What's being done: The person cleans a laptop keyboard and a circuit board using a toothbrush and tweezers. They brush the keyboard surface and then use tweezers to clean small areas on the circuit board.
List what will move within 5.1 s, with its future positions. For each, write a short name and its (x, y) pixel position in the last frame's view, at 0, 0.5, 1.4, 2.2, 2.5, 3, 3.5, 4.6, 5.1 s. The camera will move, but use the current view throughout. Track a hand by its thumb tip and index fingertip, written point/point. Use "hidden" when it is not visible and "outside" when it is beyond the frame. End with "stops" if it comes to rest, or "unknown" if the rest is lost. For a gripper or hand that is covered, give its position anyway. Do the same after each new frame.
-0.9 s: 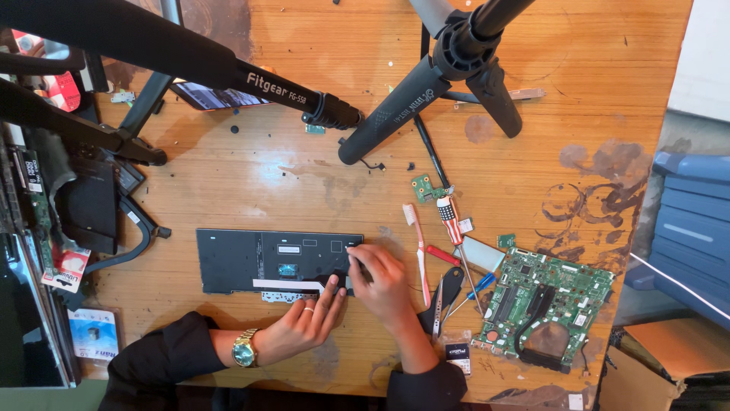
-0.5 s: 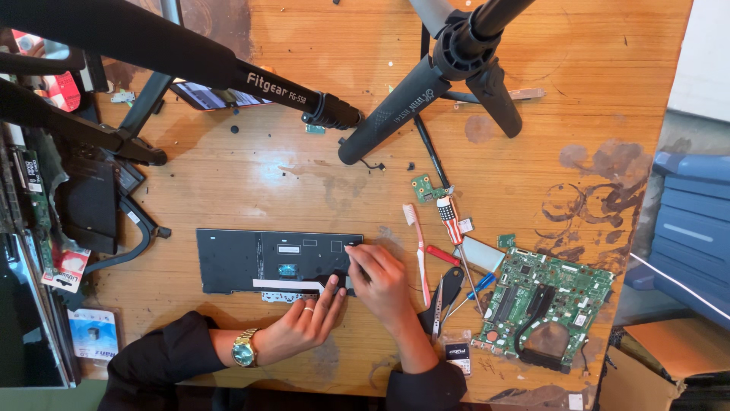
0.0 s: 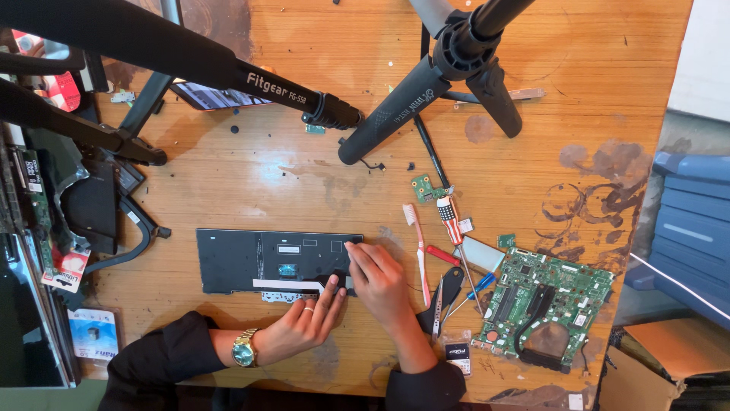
metal tweezers: (357, 261) (360, 261) (358, 261) (361, 259) (366, 261) (365, 266) (370, 265) (383, 248) (376, 249)
left hand: (314, 302)/(337, 287) (317, 304)/(336, 287) (318, 302)/(337, 288) (320, 304)/(336, 288) (316, 303)/(337, 287) (319, 304)/(337, 287) (313, 301)/(336, 287) (297, 281)/(278, 230) (290, 286)/(272, 238)
right hand: (355, 257)/(352, 244) (359, 255)/(356, 241) (357, 256)/(354, 243) (359, 252)/(356, 239) (362, 251)/(360, 239) (356, 264)/(355, 259) (369, 264)/(370, 258) (357, 254)/(369, 236) (348, 273)/(359, 255)

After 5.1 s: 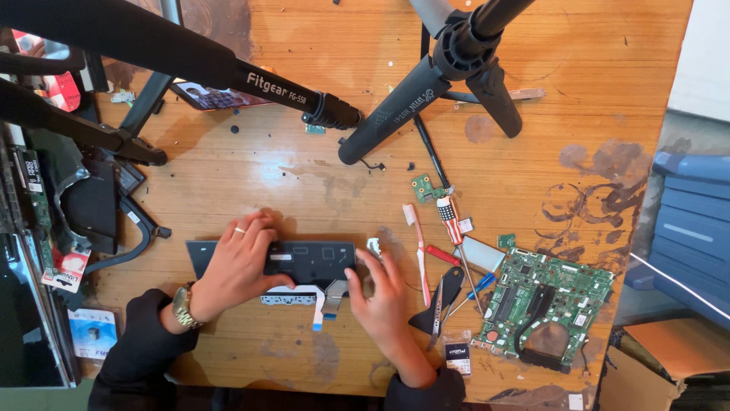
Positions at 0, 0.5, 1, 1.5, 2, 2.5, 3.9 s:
black laptop keyboard with ribbon cables: (277, 263) (248, 365) (243, 385) (237, 384) (254, 307) (272, 259) (270, 255)
metal tweezers: (375, 249) (337, 380) (336, 389) (336, 391) (370, 308) (372, 261) (342, 284)
left hand: (290, 286)/(272, 238) (248, 379)/(242, 352) (245, 402)/(242, 374) (247, 399)/(244, 372) (262, 317)/(261, 286) (285, 256)/(279, 231) (319, 284)/(305, 275)
right hand: (348, 272)/(359, 255) (329, 400)/(327, 392) outside/(328, 408) outside/(326, 408) (351, 331)/(353, 319) (376, 273)/(374, 250) (344, 288)/(338, 277)

